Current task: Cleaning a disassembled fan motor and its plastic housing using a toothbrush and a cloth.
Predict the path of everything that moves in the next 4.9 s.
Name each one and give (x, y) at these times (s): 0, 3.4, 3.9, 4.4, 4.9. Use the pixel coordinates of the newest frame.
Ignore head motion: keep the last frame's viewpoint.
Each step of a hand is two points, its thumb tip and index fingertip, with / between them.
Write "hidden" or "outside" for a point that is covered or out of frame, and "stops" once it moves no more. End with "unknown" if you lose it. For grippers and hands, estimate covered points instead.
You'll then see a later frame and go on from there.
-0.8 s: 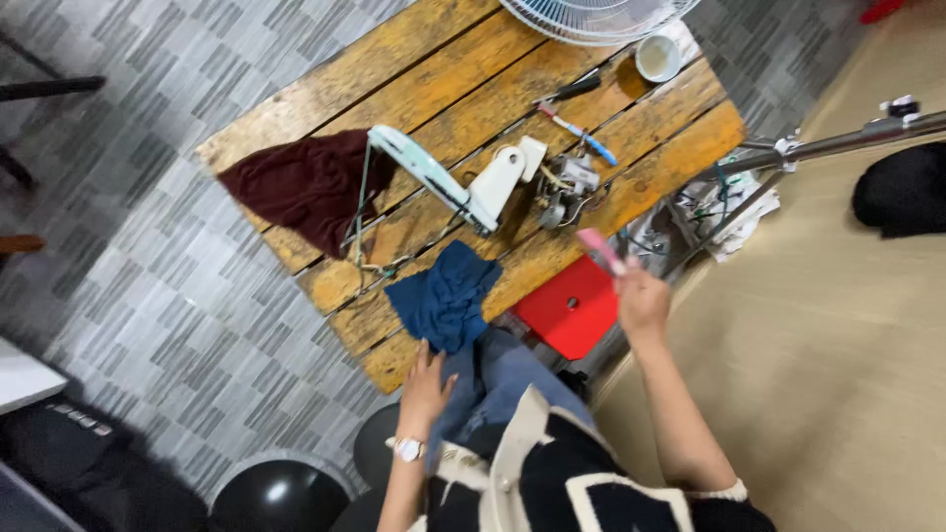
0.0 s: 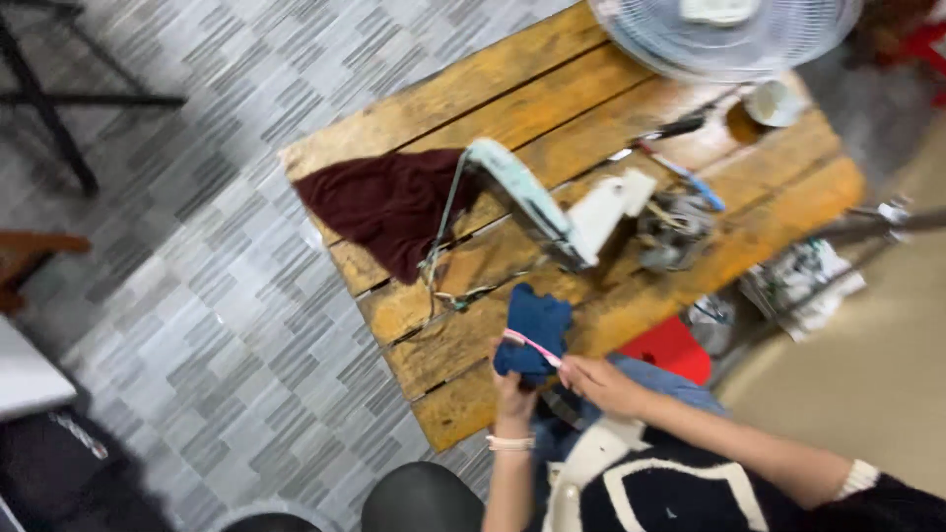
pink toothbrush: (547, 356) (740, 132) (736, 141) (746, 143) (746, 143)
blue toothbrush with pink head: (680, 173) (680, 173) (680, 173) (680, 173) (653, 184)
blue cloth: (532, 334) hidden hidden (455, 344) (473, 335)
right hand: (565, 368)/(565, 384) (746, 145)/(752, 138) (732, 155)/(746, 137) (725, 175)/(723, 180) (653, 203)/(657, 199)

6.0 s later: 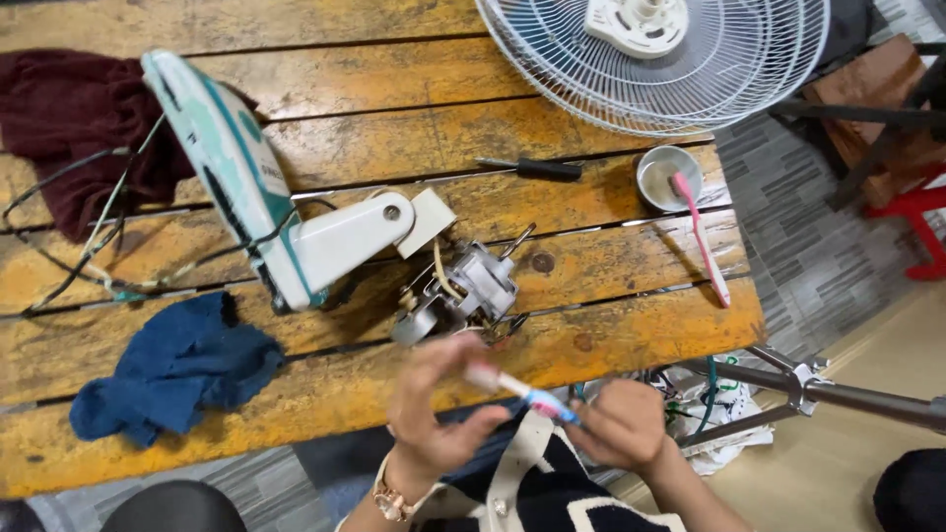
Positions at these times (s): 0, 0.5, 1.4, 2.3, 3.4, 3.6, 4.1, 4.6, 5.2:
blue toothbrush with pink head: (544, 402) (478, 437) (690, 236) (702, 232) (699, 242) (712, 257) (680, 444) (588, 463) (399, 376)
blue cloth: (177, 369) (177, 369) (177, 369) (177, 369) (373, 482) (524, 463) (587, 404) (534, 424) (150, 397)
white and teal fan housing with cord: (254, 198) (254, 198) (254, 245) (257, 260) (255, 274) stops
left hand: (505, 414)/(461, 345) (398, 427)/(418, 388) (326, 322)/(282, 328) (313, 357)/(277, 343) (370, 531)/(370, 483) (510, 441)/(516, 415) (547, 379)/(602, 384) (495, 409)/(499, 389) (207, 370)/(178, 364)
right hand: (566, 412)/(574, 411) (510, 447)/(500, 425) (694, 267)/(699, 237) (707, 251)/(707, 226) (711, 261)/(711, 244) (735, 278)/(722, 275) (693, 464)/(687, 441) (614, 471)/(603, 452) (432, 422)/(410, 397)

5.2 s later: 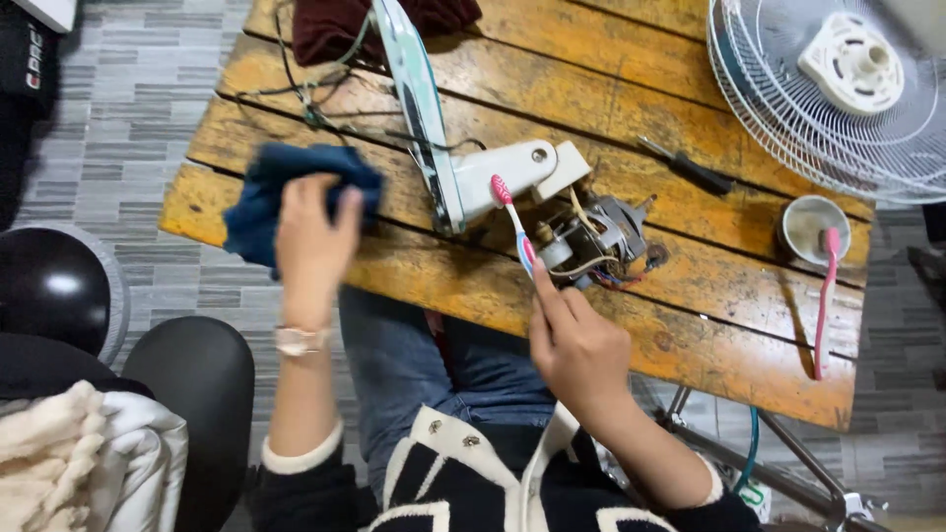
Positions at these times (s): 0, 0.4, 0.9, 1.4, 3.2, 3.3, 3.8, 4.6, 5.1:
blue toothbrush with pink head: (526, 251) (514, 216) (491, 251) (485, 255) (587, 267) (567, 265) (581, 278) (575, 283) (561, 318)
white and teal fan housing with cord: (436, 140) (436, 136) (434, 133) (434, 133) (442, 224) stops
metal fan motor: (594, 244) (594, 244) (594, 244) (594, 244) (640, 248) (640, 256) (645, 266) stops
left hand: (356, 195)/(337, 181) (436, 179)/(415, 141) (436, 183)/(402, 133) (440, 182)/(388, 135) (437, 231)/(467, 227) (440, 238)/(467, 231) (440, 242)/(468, 235) stops
right hand: (538, 300)/(531, 270) (511, 267)/(512, 223) (502, 299)/(494, 267) (493, 308)/(487, 265) (627, 305)/(627, 334) (585, 273)/(606, 295) (603, 283)/(614, 292) (607, 290)/(615, 298) (631, 278)/(631, 296)

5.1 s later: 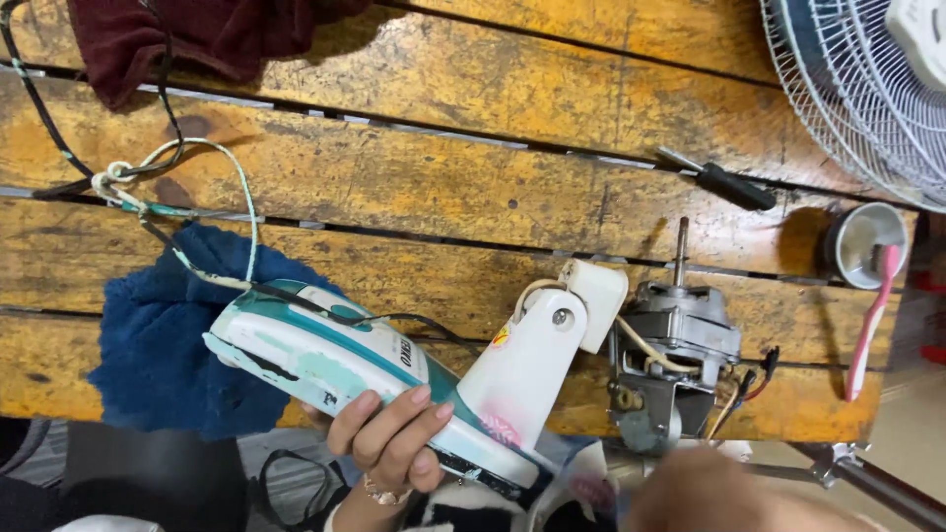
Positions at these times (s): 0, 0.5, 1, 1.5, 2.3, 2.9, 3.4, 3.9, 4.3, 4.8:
blue toothbrush with pink head: (591, 491) (606, 513) (587, 506) (595, 504) (584, 490) (621, 401) (611, 427) (707, 414) (747, 272) (664, 253)
right hand: (680, 434)/(678, 448) (597, 484)/(605, 485) (613, 529)/(615, 522) (631, 528)/outside (628, 524)/outside (631, 465)/(649, 480) (630, 486)/(637, 511) (759, 464)/(742, 479) (845, 210)/(781, 230) (667, 253)/(652, 240)

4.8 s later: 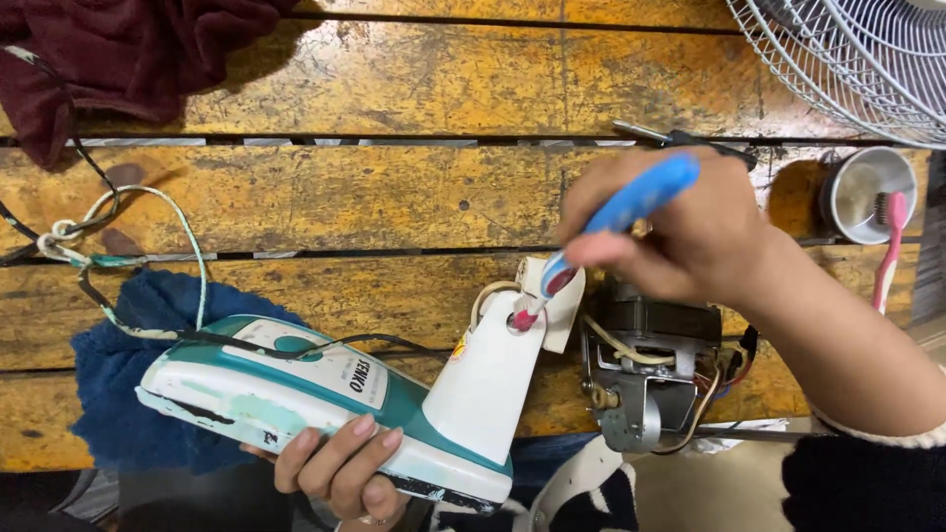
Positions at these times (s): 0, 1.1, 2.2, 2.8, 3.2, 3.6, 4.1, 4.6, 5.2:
blue toothbrush with pink head: (576, 254) (579, 225) (541, 209) (574, 212) (573, 228) (598, 246) (610, 244) (557, 214) (542, 216)
left hand: (364, 495)/(394, 440) (368, 493)/(394, 440) (367, 498)/(394, 445) (367, 498)/(394, 445) (367, 499)/(391, 446) (363, 502)/(386, 448) (370, 503)/(381, 459) (364, 504)/(385, 453) (376, 509)/(380, 482)
right hand: (572, 257)/(569, 240) (557, 168)/(578, 174) (536, 134)/(559, 138) (544, 143)/(584, 154) (541, 150)/(585, 170) (540, 205)/(607, 231) (601, 285)/(575, 275) (543, 229)/(550, 235) (533, 221)/(528, 224)

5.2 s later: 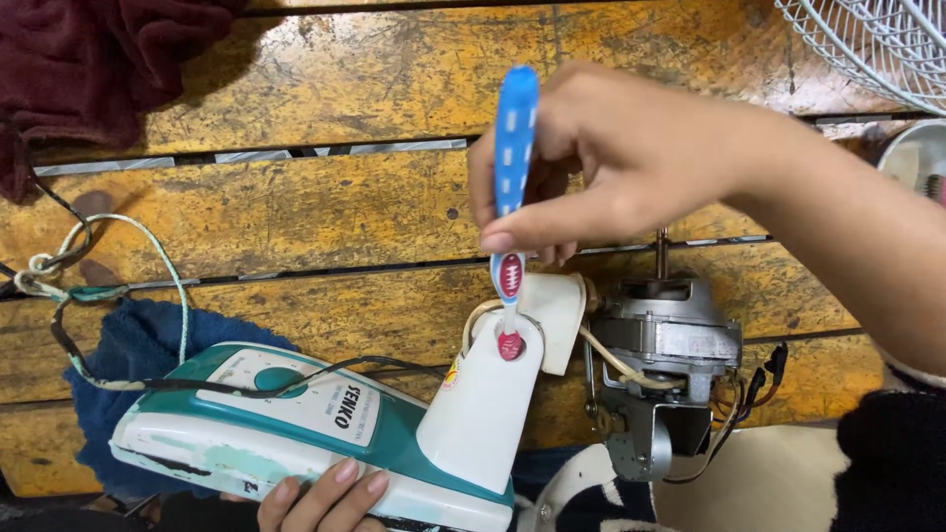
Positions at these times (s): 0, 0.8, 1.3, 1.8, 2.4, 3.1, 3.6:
blue toothbrush with pink head: (510, 244) (682, 268) (601, 254) (651, 218) (616, 203) (618, 206) (655, 163)
left hand: outside/(373, 503) outside/(379, 488) (351, 527)/(377, 470) (356, 529)/(382, 472) (361, 525)/(374, 497) (348, 513)/(377, 490) outside/(376, 472)
right hand: (497, 254)/(497, 250) (681, 251)/(700, 252) (597, 254)/(590, 251) (659, 210)/(647, 207) (597, 199)/(599, 209) (609, 175)/(612, 190) (668, 119)/(671, 142)

